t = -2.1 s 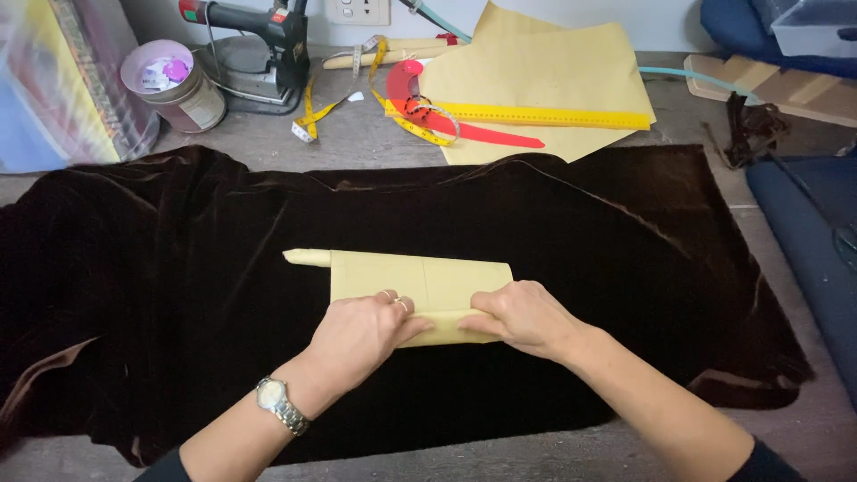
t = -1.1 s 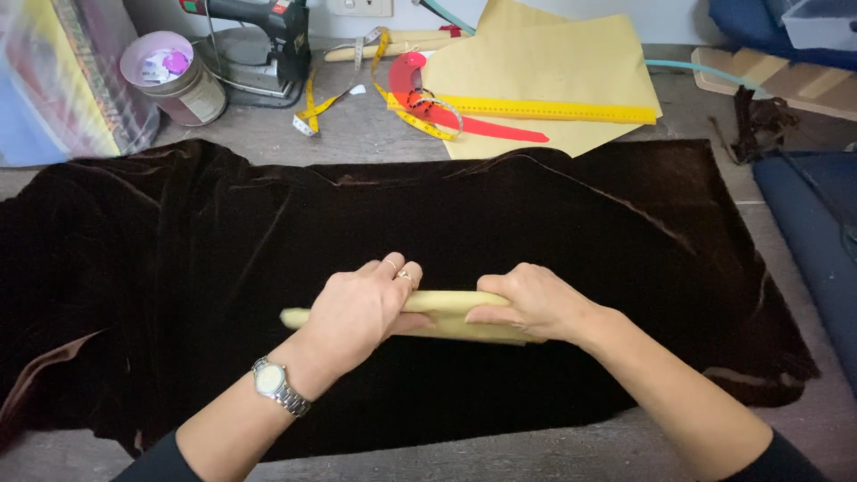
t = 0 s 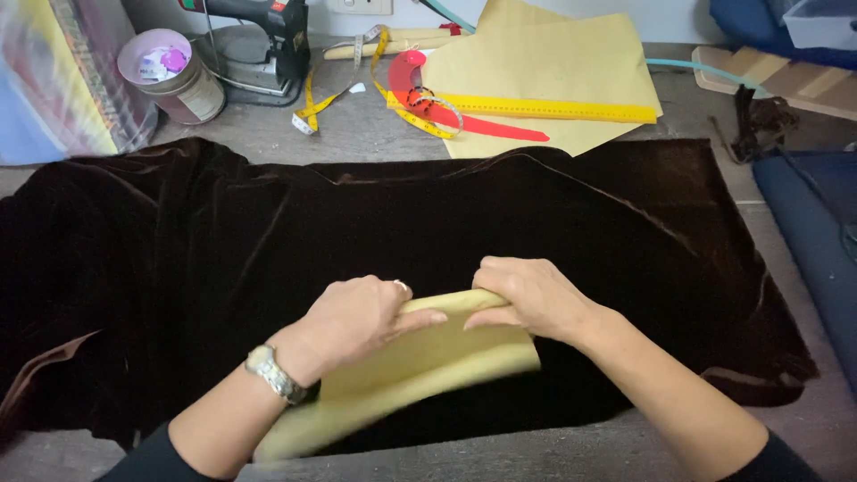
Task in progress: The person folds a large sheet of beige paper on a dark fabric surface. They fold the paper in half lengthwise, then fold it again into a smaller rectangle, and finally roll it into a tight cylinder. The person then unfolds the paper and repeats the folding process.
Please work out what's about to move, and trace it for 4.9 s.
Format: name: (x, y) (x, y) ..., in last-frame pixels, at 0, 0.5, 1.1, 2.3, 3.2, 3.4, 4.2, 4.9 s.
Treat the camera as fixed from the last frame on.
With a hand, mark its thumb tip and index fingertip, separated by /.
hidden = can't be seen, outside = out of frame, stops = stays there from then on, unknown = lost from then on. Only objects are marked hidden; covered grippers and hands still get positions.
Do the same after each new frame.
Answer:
beige paper trouser pattern: (422, 359) (441, 357) (440, 352) (447, 342) (420, 357) (451, 330) (451, 329) (450, 306)
left hand: (440, 318)/(398, 318) (431, 332)/(402, 299) (426, 327)/(394, 305) (420, 328)/(398, 297) (435, 322)/(399, 321) (425, 325)/(405, 297) (426, 323)/(403, 301) (411, 303)/(386, 292)
right hand: (463, 321)/(483, 300) (467, 304)/(500, 315) (470, 322)/(495, 311) (479, 321)/(504, 314) (478, 327)/(492, 306) (474, 333)/(506, 323) (472, 333)/(502, 322) (502, 317)/(515, 306)

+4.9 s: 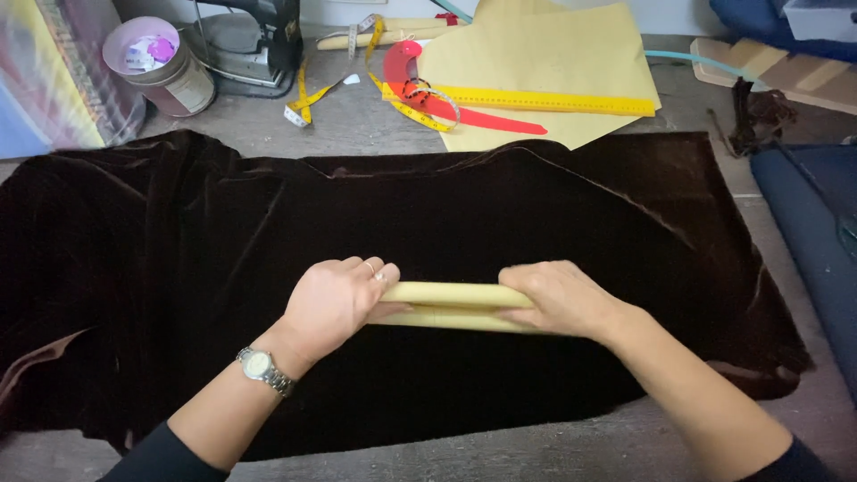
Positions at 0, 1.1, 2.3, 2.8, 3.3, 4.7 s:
beige paper trouser pattern: (446, 304) (444, 327) (470, 303) (446, 317) (439, 331) (407, 348)
left hand: (406, 301)/(380, 290) (431, 332)/(395, 311) (350, 244)/(327, 242) (431, 333)/(398, 308) (431, 337)/(415, 302) (429, 363)/(392, 348)
right hand: (498, 314)/(512, 303) (473, 325)/(491, 307) (509, 314)/(534, 302) (484, 322)/(504, 310) (470, 333)/(500, 329) (446, 358)/(445, 332)

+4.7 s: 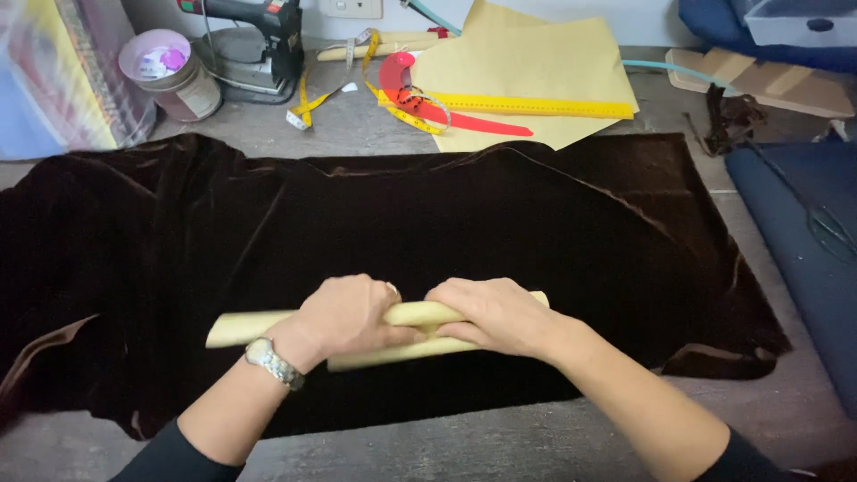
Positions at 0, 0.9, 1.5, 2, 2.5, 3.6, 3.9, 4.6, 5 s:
beige paper trouser pattern: (402, 325) (421, 319) (419, 324) (421, 330) (422, 337) (385, 265) (392, 269) (416, 266) (440, 259)
left hand: (422, 338)/(388, 327) (431, 330)/(401, 310) (431, 342)/(404, 328) (433, 357)/(403, 337) (431, 358)/(405, 357) (393, 259)/(391, 253) (379, 235)/(371, 237) (386, 278)/(388, 251) (417, 261)/(403, 260)
right hand: (438, 333)/(437, 311) (457, 332)/(478, 317) (463, 341)/(477, 321) (462, 346)/(479, 333) (457, 352)/(473, 336) (510, 231)/(508, 202) (406, 326)/(409, 262) (458, 286)/(426, 270) (472, 247)/(459, 229)

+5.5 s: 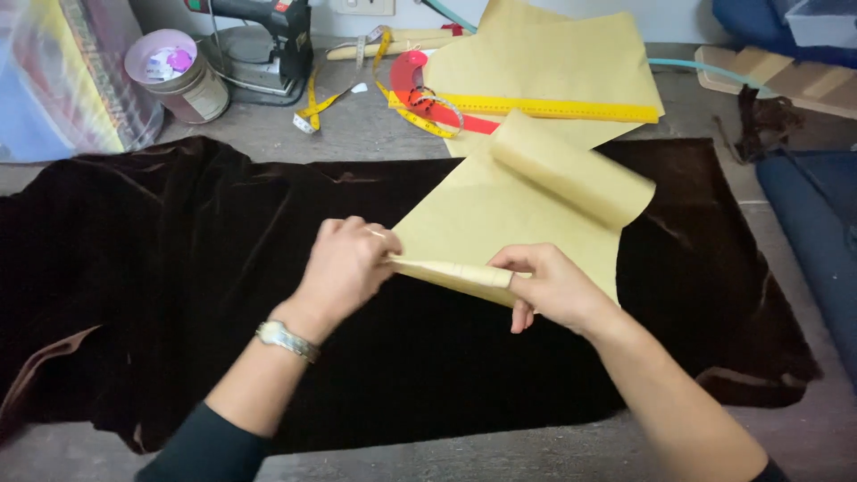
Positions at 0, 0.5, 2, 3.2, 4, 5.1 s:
beige paper trouser pattern: (522, 221) (584, 17) (550, 216) (538, 162) (424, 173) (433, 208)
left hand: (396, 269)/(393, 259) (240, 135)/(222, 118) (442, 245)/(438, 232) (447, 221)/(448, 223) (354, 187)/(350, 191) (368, 343)/(374, 329)

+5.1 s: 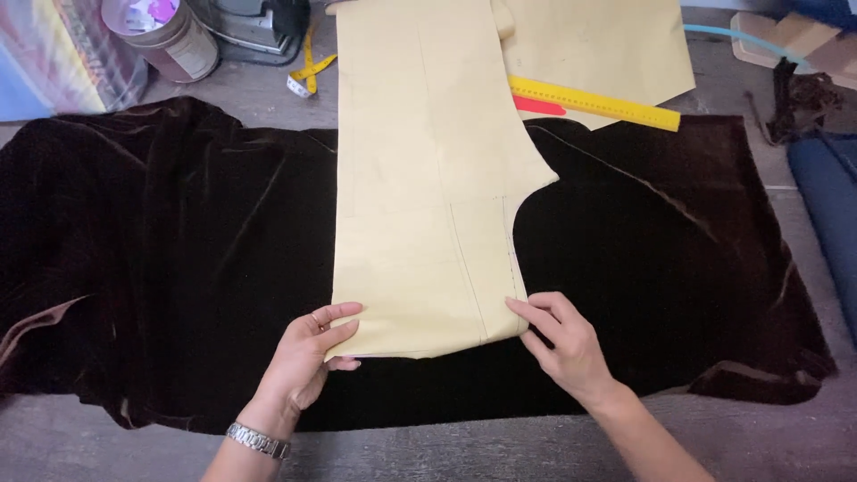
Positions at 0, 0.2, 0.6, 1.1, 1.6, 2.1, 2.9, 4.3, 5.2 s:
beige paper trouser pattern: (428, 181) (430, 177) (429, 176) (415, 176) (412, 171) (421, 182) stops
left hand: (356, 323)/(363, 309) (357, 321)/(363, 307) (362, 321)/(368, 306) (347, 308)/(344, 290) (438, 316)/(447, 312) (425, 349)/(435, 342) (378, 362)/(384, 353) (458, 342)/(449, 351) (453, 333)/(446, 343)
right hand: (524, 325)/(512, 300) (512, 310)/(507, 290) (467, 326)/(456, 311) (469, 311)/(461, 313) (461, 317)/(457, 320) (457, 345)/(447, 338) (497, 354)/(491, 346) (503, 330)/(507, 339) (475, 334)/(478, 333)

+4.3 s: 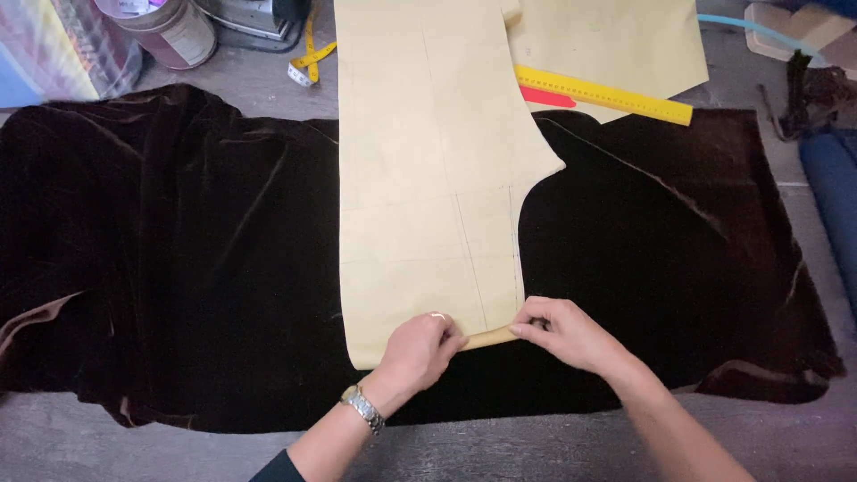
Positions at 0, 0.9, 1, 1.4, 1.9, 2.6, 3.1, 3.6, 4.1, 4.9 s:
left hand: (465, 341)/(456, 349) (461, 333)/(453, 342) (462, 333)/(453, 342) (416, 351)/(405, 354) (418, 348)/(425, 347) (404, 349)/(396, 347) (437, 333)/(416, 345) (385, 328)/(361, 345) (466, 331)/(447, 331) (470, 318)/(451, 341)
right hand: (512, 329)/(516, 338) (484, 333)/(487, 333) (481, 332)/(487, 334) (483, 330)/(493, 336) (482, 329)/(492, 337) (480, 325)/(500, 335) (482, 322)/(501, 333) (481, 320)/(505, 331) (481, 319)/(501, 334) (530, 303)/(545, 316)

